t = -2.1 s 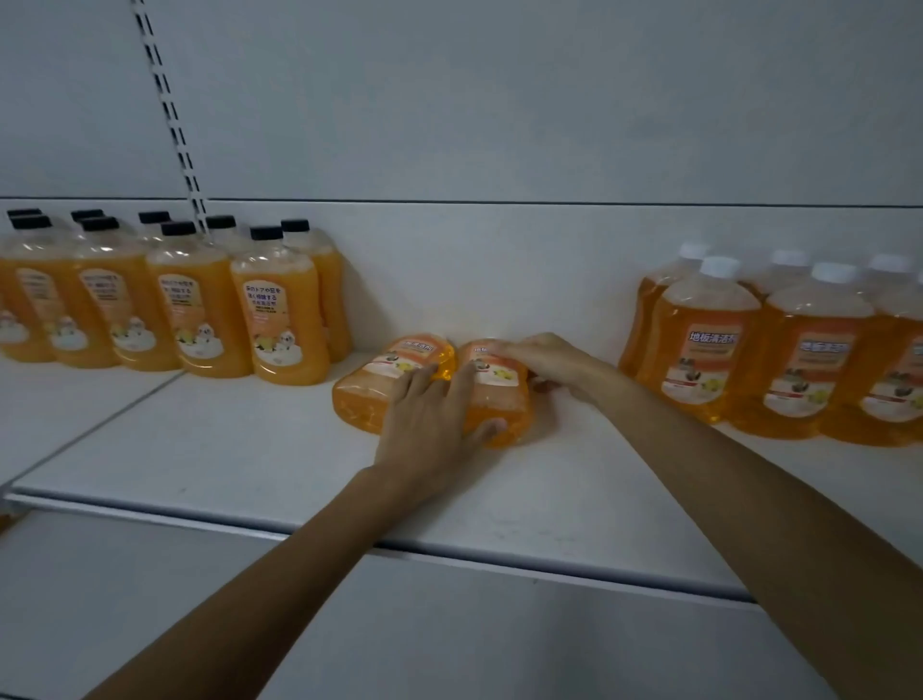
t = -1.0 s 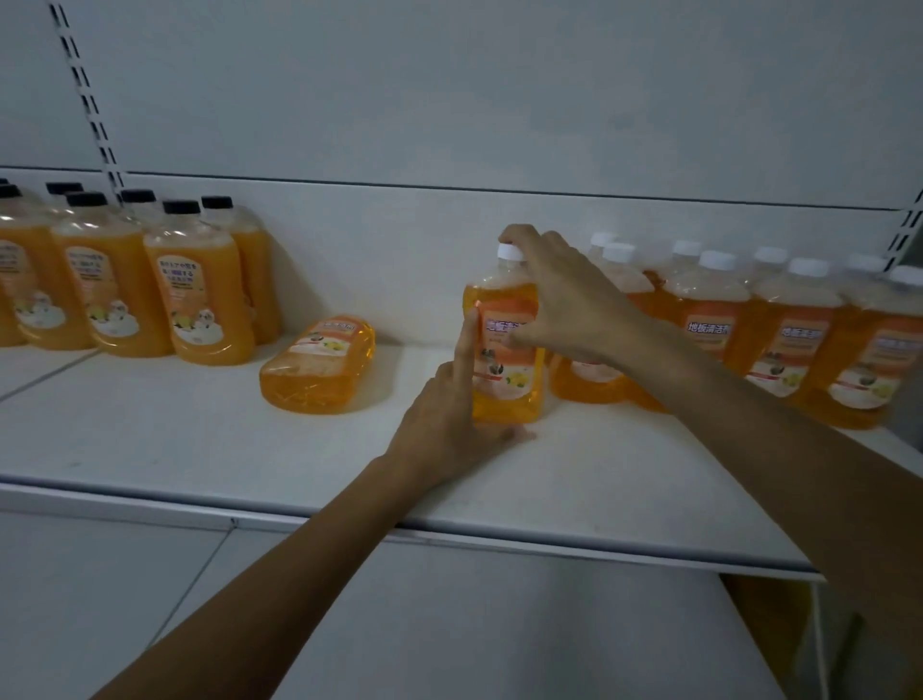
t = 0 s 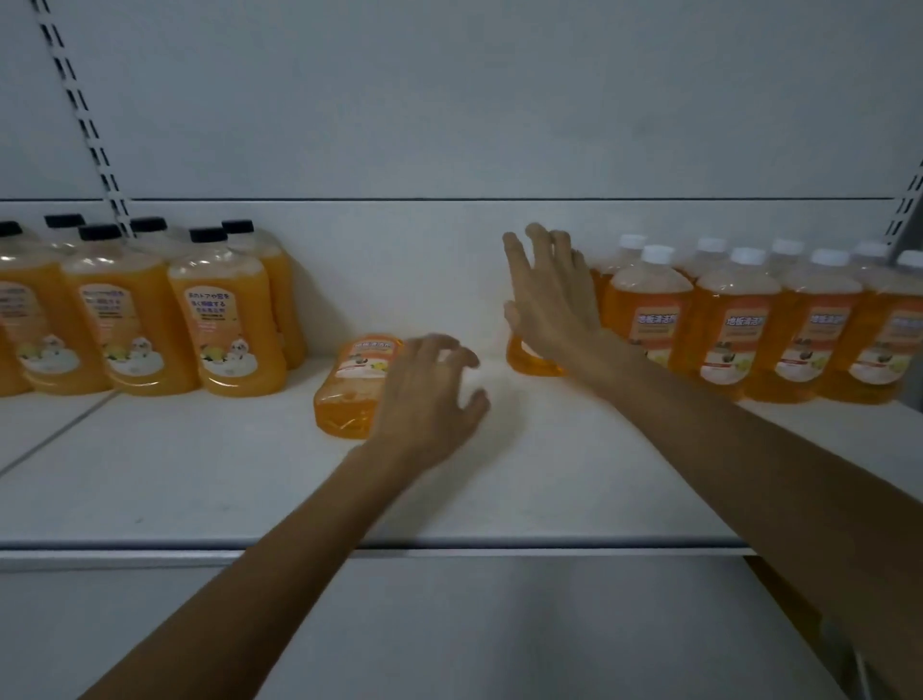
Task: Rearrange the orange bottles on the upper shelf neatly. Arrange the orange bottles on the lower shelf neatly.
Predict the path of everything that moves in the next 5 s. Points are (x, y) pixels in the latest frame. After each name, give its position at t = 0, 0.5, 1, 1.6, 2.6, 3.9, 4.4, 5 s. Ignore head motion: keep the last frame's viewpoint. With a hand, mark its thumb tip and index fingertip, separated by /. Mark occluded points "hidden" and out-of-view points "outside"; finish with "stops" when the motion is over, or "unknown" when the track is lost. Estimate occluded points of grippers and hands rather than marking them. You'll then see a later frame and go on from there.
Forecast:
wide orange bottle with white cap: (538, 318) (554, 301) (554, 301) hidden hidden hidden hidden hidden
wide orange bottle with white cap: (358, 384) (366, 384) (504, 363) (560, 332) hidden hidden hidden hidden
left hand: (488, 379)/(473, 347) (399, 368)/(354, 358) (532, 421)/(486, 374) (570, 438)/(516, 424) outside outside outside outside
right hand: (515, 295)/(511, 231) (350, 344)/(379, 362) (486, 360)/(478, 236) (557, 331)/(561, 234) outside outside outside outside

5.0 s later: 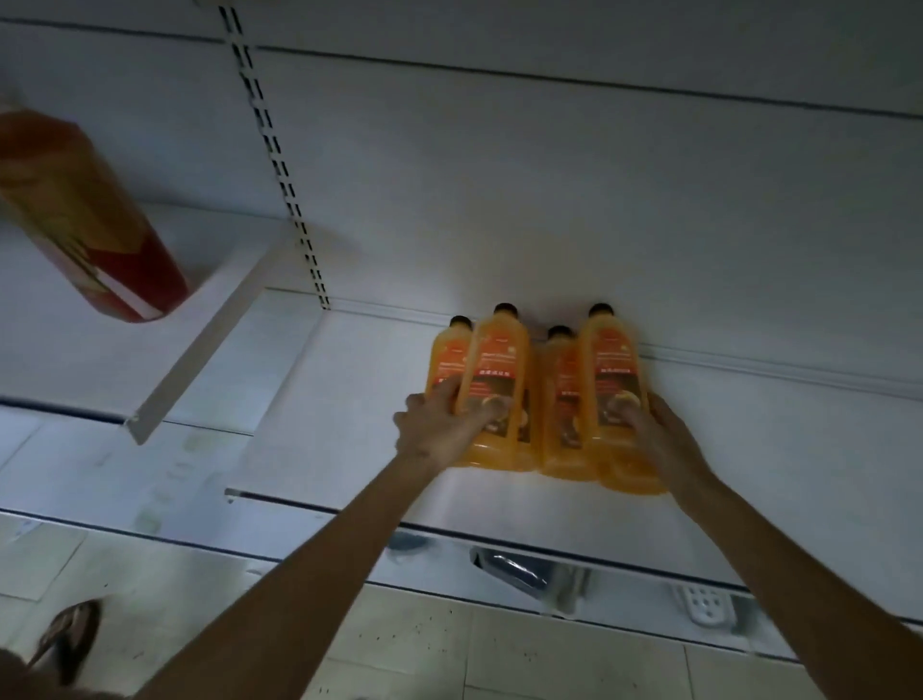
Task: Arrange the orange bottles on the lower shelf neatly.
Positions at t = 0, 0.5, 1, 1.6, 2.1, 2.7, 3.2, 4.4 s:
slim orange bottle with black cap: (493, 380) (510, 381) (382, 336) (322, 267) (328, 252) stops
slim orange bottle with black cap: (447, 378) (460, 377) (460, 405) (460, 405) (461, 396) (440, 395) (372, 362) (314, 298)
slim orange bottle with black cap: (564, 406) (583, 407) stops
left hand: (518, 392)/(462, 375) (519, 396)/(480, 389) (391, 387)/(355, 331) (322, 452)/(329, 392) (384, 437)/(368, 408) (447, 430)/(435, 400) (379, 409)/(347, 364) (374, 426)/(359, 397)
right hand: (599, 396)/(611, 387) (486, 339)/(531, 340) (372, 337)/(404, 260) (320, 265)/(332, 204) (442, 338)/(478, 316) (439, 348)/(478, 324) (372, 348)/(401, 286) (396, 308)/(428, 269)

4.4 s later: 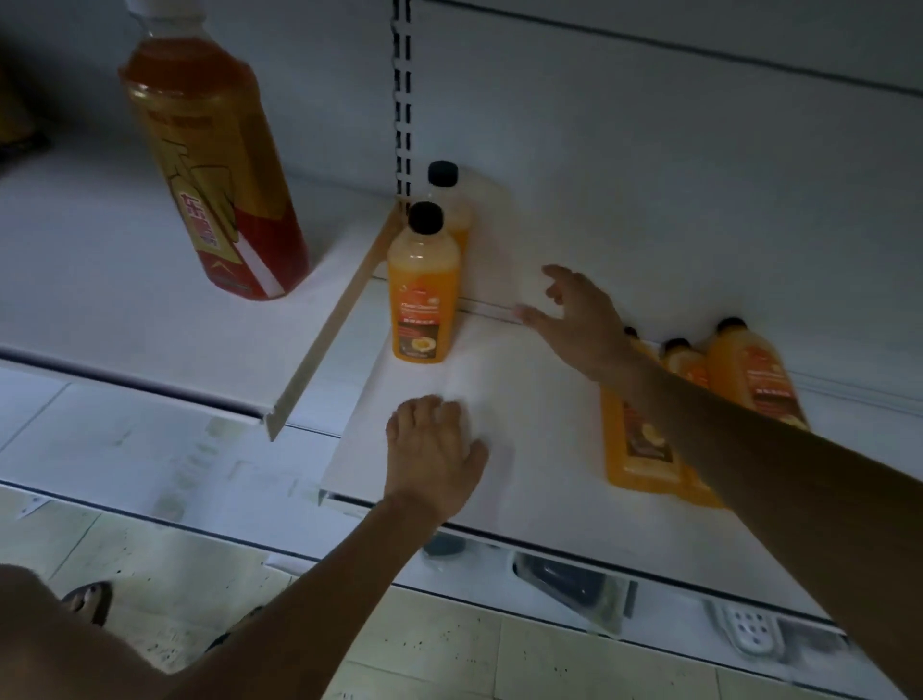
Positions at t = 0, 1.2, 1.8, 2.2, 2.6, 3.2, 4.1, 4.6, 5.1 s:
slim orange bottle with black cap: (759, 390) (702, 366) (557, 342) (508, 280) (492, 268) (505, 239) stops
slim orange bottle with black cap: (640, 424) (640, 424) (640, 424) (640, 424) (640, 424) (621, 423) (505, 323) (486, 295) (490, 299)
left hand: (484, 432)/(459, 398) (710, 439)/(657, 370) (526, 429)/(498, 379) (472, 456)/(466, 408) (468, 456)/(466, 408) (640, 475)/(578, 457) (492, 467)/(459, 398) (493, 466)/(460, 400) (520, 462)/(521, 400)
right hand: (514, 305)/(542, 265) (671, 372)/(714, 315) (543, 351)/(585, 276) (504, 286)/(532, 225) (481, 268)/(523, 228) (567, 388)/(599, 346) (502, 325)/(523, 239) (483, 287)/(510, 199) (556, 336)/(578, 247)

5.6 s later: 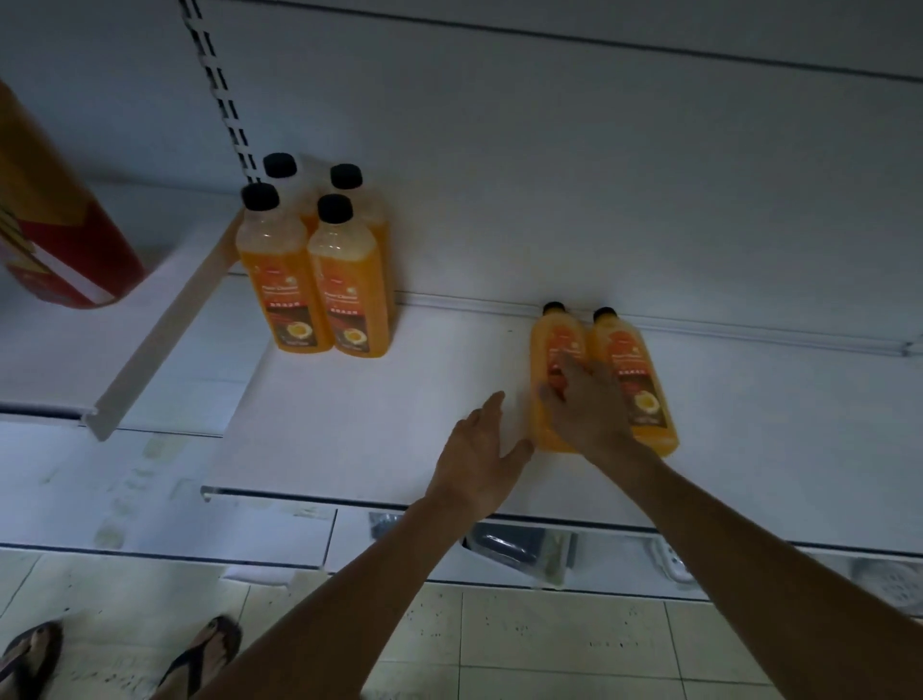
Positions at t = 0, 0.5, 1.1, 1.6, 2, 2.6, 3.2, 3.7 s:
slim orange bottle with black cap: (558, 378) (485, 401) (423, 295) (408, 256) (414, 245) stops
slim orange bottle with black cap: (633, 382) (633, 382) (633, 382) (633, 382) (633, 382) (547, 402) (439, 343) (403, 283)
left hand: (535, 431)/(504, 387) (500, 475)/(452, 423) (406, 441)/(377, 396) (406, 444)/(381, 396) (451, 427)/(442, 414) (568, 442)/(524, 409) (449, 428)/(413, 393) (429, 451)/(408, 398)
right hand: (545, 380)/(558, 353) (479, 375)/(498, 379) (421, 304)/(451, 230) (414, 255)/(435, 191) (572, 313)/(611, 287) (511, 363)/(556, 326) (437, 351)/(451, 266) (398, 278)/(425, 215)

